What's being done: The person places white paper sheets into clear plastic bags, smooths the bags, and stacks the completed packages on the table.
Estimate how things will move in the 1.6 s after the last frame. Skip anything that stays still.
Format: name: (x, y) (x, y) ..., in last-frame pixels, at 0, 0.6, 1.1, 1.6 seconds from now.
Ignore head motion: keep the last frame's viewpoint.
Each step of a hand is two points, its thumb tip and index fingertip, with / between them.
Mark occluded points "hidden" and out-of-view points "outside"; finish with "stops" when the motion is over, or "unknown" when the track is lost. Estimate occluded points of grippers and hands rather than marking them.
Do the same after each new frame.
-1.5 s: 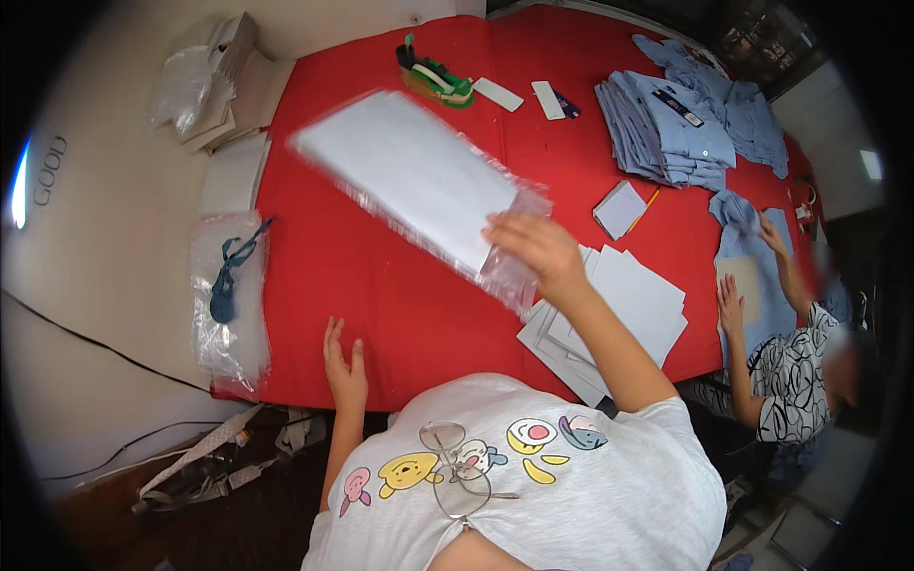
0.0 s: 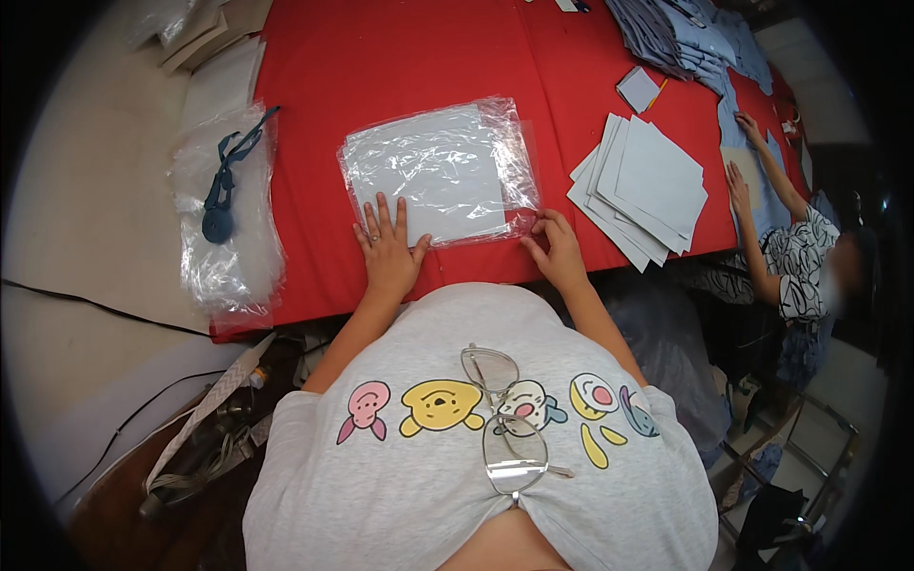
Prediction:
right hand: (530, 235)/(537, 227) (572, 207)/(575, 209) (519, 184)/(524, 177) (543, 154)/(554, 146)

